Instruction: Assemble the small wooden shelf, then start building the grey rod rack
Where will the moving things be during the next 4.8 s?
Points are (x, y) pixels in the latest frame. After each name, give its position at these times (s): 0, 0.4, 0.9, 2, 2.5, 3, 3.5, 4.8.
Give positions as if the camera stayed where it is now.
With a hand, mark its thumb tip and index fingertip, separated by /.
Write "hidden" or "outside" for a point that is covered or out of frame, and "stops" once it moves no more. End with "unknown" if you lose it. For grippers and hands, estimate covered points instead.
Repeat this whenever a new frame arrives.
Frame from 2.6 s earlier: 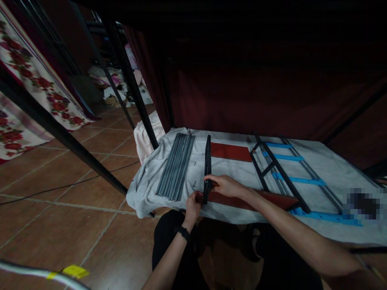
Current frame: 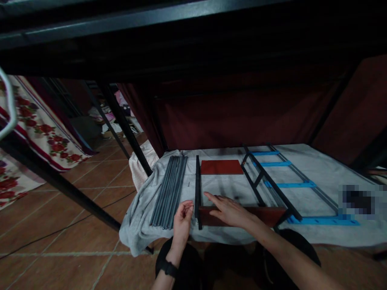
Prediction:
left hand: (191, 206)/(190, 204) (239, 198)/(240, 193) (280, 214)/(287, 201) (292, 212)/(284, 200) (290, 209)/(283, 199) (289, 208)/(283, 198) (289, 208)/(283, 198) (292, 210)/(285, 199)
right hand: (213, 213)/(205, 194) (309, 200)/(303, 198) (290, 208)/(279, 204) (279, 224)/(273, 221) (275, 218)/(269, 220) (275, 216)/(270, 218) (272, 215)/(270, 219) (276, 217)/(270, 220)

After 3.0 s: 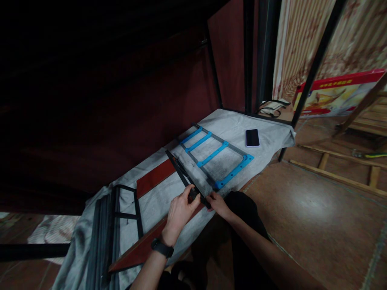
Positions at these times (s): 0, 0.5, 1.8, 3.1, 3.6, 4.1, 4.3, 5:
left hand: (198, 196)/(195, 187) (197, 196)/(194, 187) (199, 197)/(196, 187) (92, 288)/(100, 280) (127, 272)/(133, 257) (116, 268)/(114, 271) outside (196, 247)/(203, 243)
right hand: (207, 197)/(205, 201) (206, 198)/(205, 202) (207, 198)/(206, 202) (215, 200)/(216, 195) unknown

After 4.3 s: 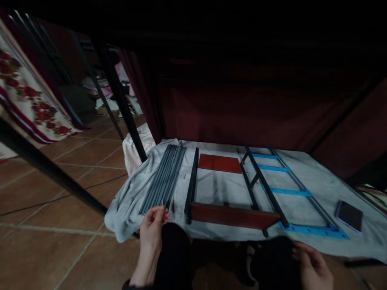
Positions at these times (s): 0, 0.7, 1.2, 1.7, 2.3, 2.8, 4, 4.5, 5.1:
left hand: (166, 205)/(166, 208) (304, 265)/(299, 265) (281, 214)/(281, 203) (279, 217)/(276, 207) (280, 215)/(279, 214) (280, 215)/(280, 213) (276, 215)/(280, 204) stops
right hand: (302, 250)/(299, 247) (324, 265)/(299, 254) (298, 222)/(291, 219) (298, 217)/(290, 217) (295, 218)/(286, 213) (298, 215)/(291, 215) (292, 213)/(284, 214) (291, 210)/(289, 220) (295, 210)/(288, 217)

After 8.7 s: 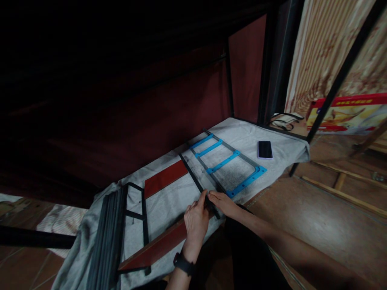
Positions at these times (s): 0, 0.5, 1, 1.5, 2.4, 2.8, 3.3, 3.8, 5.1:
right hand: (208, 194)/(209, 204) (209, 197)/(208, 202) (210, 199)/(208, 203) (209, 199)/(208, 204) (218, 213)/(217, 214) (215, 210)/(216, 215) (217, 212)/(217, 214) (218, 211)/(217, 212) (220, 210)/(217, 213)

